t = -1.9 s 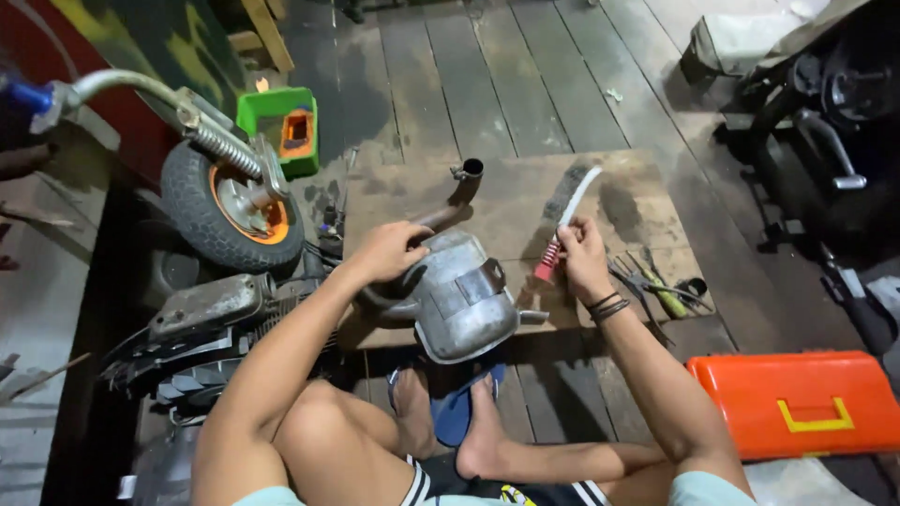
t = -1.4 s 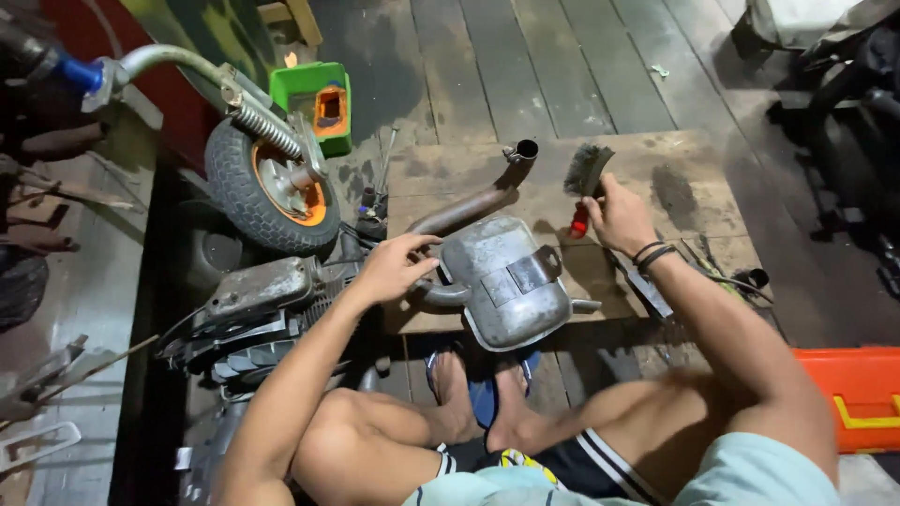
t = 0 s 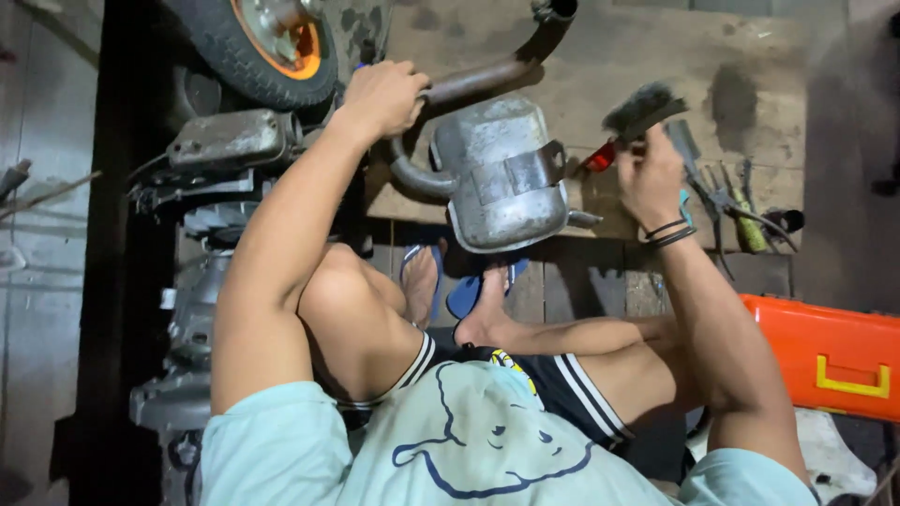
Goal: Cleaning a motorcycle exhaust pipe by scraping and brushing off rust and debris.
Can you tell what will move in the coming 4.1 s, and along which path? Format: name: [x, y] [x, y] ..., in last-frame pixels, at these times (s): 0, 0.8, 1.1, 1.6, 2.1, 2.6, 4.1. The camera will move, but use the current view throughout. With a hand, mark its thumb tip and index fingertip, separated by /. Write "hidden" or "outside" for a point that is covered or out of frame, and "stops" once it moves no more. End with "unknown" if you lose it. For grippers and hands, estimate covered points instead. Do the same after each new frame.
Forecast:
wire brush with red handle: [633, 126] [635, 147] [638, 137] [638, 154] [648, 155] [651, 166] [645, 161]
left hand: [420, 98]/[421, 88] [454, 102]/[437, 80] [434, 107]/[422, 84] [423, 110]/[398, 90] [436, 84]/[414, 66] [447, 76]/[427, 61] [438, 98]/[421, 56]
right hand: [627, 146]/[633, 144] [631, 167]/[634, 162] [629, 161]/[635, 155] [631, 173]/[637, 169] [636, 175]/[643, 177] [632, 181]/[643, 185] [625, 182]/[632, 182]

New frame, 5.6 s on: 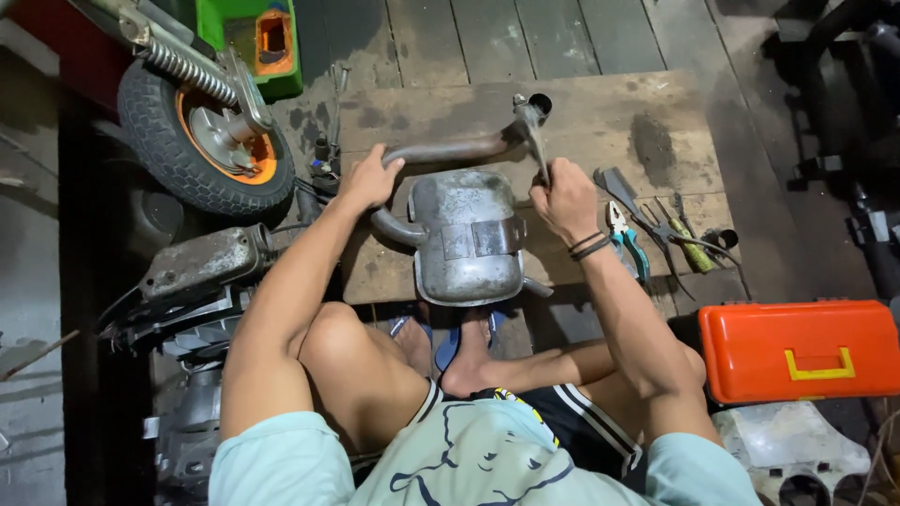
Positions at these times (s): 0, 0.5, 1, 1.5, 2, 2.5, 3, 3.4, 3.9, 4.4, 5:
wire brush with red handle: [540, 152] [484, 150] [541, 149] [549, 159] [553, 166] [538, 152] [552, 155] [505, 151] [511, 144] stops
right hand: [540, 180]/[545, 175] [494, 156]/[509, 169] [546, 159]/[561, 169] [551, 169]/[566, 176] [556, 167]/[570, 174] [544, 165]/[562, 171] [554, 162]/[571, 164] [520, 158]/[536, 159] [523, 152]/[541, 153] [520, 156]/[539, 162] [518, 154]/[532, 159]

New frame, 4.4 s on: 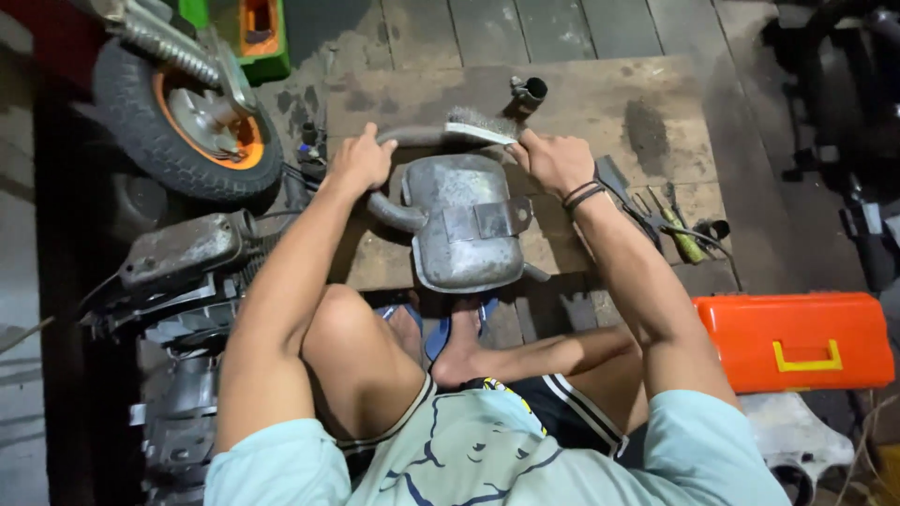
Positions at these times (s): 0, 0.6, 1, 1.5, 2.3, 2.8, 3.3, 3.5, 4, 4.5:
wire brush with red handle: [503, 139] [505, 135] [540, 155] [560, 155] [586, 160] [541, 172] [531, 182] stops
left hand: [391, 144]/[372, 133] [393, 144]/[373, 132] [394, 144]/[373, 131] [395, 146]/[375, 134] [393, 149]/[371, 137] [395, 161]/[371, 135] [392, 164]/[371, 136] [390, 167]/[367, 138] [386, 172]/[364, 142] [383, 171]/[360, 144]
right hand: [514, 145]/[534, 151] [512, 143]/[526, 149] [544, 152]/[560, 155] [563, 153]/[585, 156] [578, 175]/[593, 169] [543, 198]/[557, 178] [540, 206]/[555, 187] [543, 185]/[542, 184] [551, 172]/[519, 168] [581, 188]/[545, 177]

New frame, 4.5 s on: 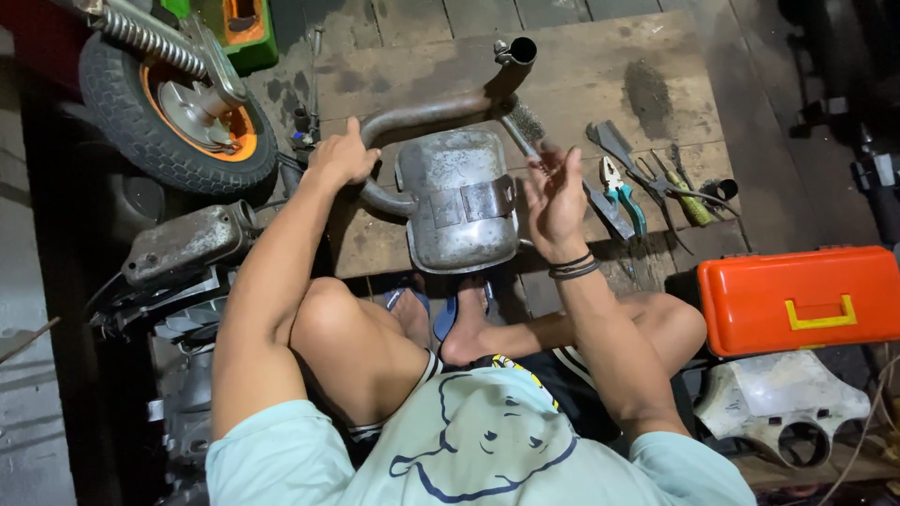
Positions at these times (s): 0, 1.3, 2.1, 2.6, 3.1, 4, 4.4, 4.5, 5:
flat dark metal scraper with pointed tang: [605, 207] [605, 207] [605, 207] [605, 207] [605, 207] [605, 207] [591, 187] stops
left hand: [375, 149]/[350, 124] [379, 155]/[353, 132] [461, 207]/[456, 157] [468, 193]/[452, 162] [468, 181]/[453, 161] stops
right hand: [578, 150]/[541, 142] [500, 207]/[517, 172] [503, 209]/[519, 174] [503, 209]/[518, 175] [502, 208]/[517, 176] [503, 209]/[518, 179] [589, 213]/[604, 196] [592, 216]/[605, 197] [608, 205]/[614, 196]

